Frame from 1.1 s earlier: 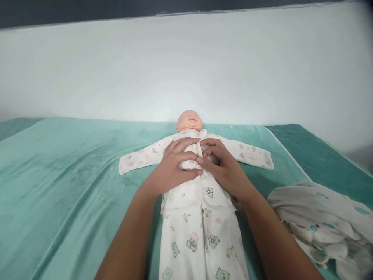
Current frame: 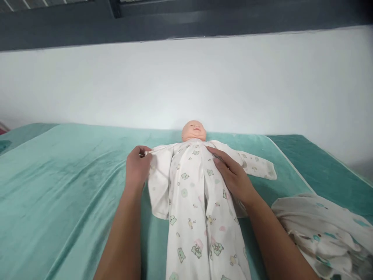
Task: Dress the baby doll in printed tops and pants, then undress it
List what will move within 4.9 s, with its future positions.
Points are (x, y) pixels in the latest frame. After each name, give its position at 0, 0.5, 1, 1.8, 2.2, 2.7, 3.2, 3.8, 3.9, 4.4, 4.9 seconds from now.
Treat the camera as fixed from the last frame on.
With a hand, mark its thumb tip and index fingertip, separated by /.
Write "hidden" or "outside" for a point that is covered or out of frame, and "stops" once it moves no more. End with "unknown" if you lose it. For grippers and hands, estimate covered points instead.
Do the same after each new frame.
baby doll: (196, 170) (196, 170) (196, 170) (196, 169) (201, 168) (209, 168) (198, 170) (197, 168) (197, 168) (197, 168) (193, 167)
white baby top with green and pink animal print: (163, 173) (168, 173) (165, 178) (163, 183) (165, 182) (170, 185) (167, 185) (162, 186) (162, 186) (232, 181) (235, 182)
left hand: (151, 157)/(153, 152) (173, 153)/(179, 149) (163, 156)/(171, 148) (157, 158)/(164, 153) (153, 157)/(161, 153) (149, 164)/(156, 158) (158, 160)/(159, 159) (154, 160)/(154, 159) (155, 161)/(154, 158) (193, 158)/(200, 150) (229, 161)/(228, 161)
right hand: (216, 160)/(208, 150) (229, 159)/(220, 149) (216, 143)/(215, 151) (165, 161)/(167, 160) (166, 158)/(164, 156) (173, 152)/(174, 153) (168, 153)/(163, 150) (236, 162)/(224, 151) (239, 159)/(230, 148) (233, 154)/(232, 151) (237, 155)/(234, 152)

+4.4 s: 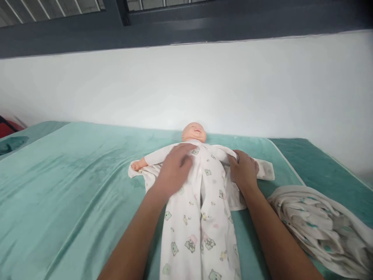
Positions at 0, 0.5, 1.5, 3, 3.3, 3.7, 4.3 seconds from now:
baby doll: (196, 169) (193, 168) (180, 167) (187, 175) stops
white baby top with green and pink animal print: (230, 183) (234, 184) (229, 178) (237, 186) stops
white baby pants with green and pink animal print: (199, 218) (199, 218) (199, 218) (192, 218) (195, 232) (197, 255) (200, 259)
left hand: (190, 158)/(198, 151) (227, 163)/(226, 163) (206, 146)/(210, 144) (185, 153)/(180, 151) (194, 158)/(188, 164) (184, 163)/(172, 177) (167, 199)/(162, 202)
right hand: (231, 157)/(231, 153) (236, 157)/(233, 155) (246, 154)/(243, 152) (201, 158)/(197, 149) (192, 167)/(195, 158) (216, 162)/(227, 178) (212, 212)/(213, 196)

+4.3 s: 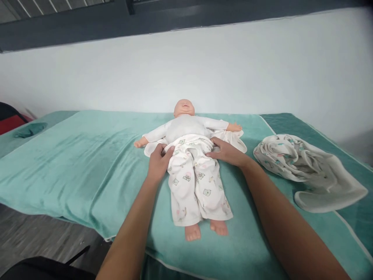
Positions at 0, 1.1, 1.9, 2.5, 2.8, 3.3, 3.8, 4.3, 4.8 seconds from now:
white baby pants with green and pink animal print: (196, 177) (190, 185) (195, 196) (194, 207) (192, 246) hidden hidden hidden hidden
left hand: (173, 148)/(169, 153) (167, 154)/(169, 155) (207, 236)/(183, 188) (192, 211)/(176, 170) (183, 226)/(179, 190) outside/(150, 270) unknown
right hand: (205, 155)/(207, 149) (199, 164)/(208, 168) (210, 166)/(207, 162) unknown

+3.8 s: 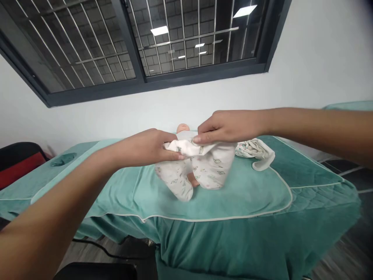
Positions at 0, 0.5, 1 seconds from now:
white baby pants with green and pink animal print: (195, 162) (201, 181) (186, 165)
left hand: (183, 159)/(173, 158) (184, 147)/(176, 146) (170, 135)/(160, 144)
right hand: (189, 144)/(213, 143) (189, 135)/(210, 136) (195, 140)/(211, 142)

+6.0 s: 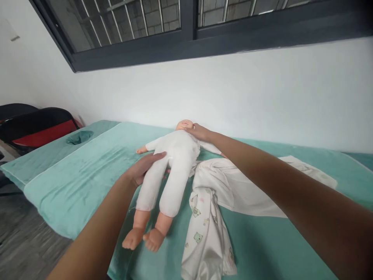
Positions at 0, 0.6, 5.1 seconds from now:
left hand: (168, 154)/(170, 157) (184, 192)/(177, 192) unknown
right hand: (182, 129)/(185, 128) (236, 150)/(245, 159) unknown

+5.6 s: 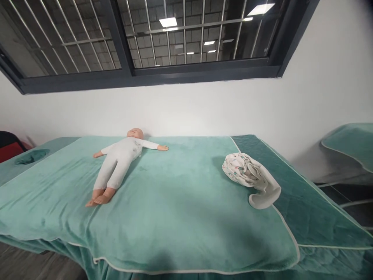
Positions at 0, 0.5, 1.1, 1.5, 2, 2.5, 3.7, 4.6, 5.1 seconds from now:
white baby top with teal print: (265, 186) (265, 186) (236, 172) (226, 172) (196, 177) (195, 170) (190, 173) (161, 188) (183, 191)
white baby pants with teal print: (240, 169) (240, 169) (210, 164) (193, 170) (210, 162) (251, 190) (237, 279) stops
left hand: (153, 242)/(153, 226) (197, 179)/(195, 184) (200, 166)/(203, 164) (188, 166)/(192, 161) (185, 162)/(187, 160) (170, 158)/(173, 156) (174, 159)/(175, 158) (120, 166)/(123, 157) unknown

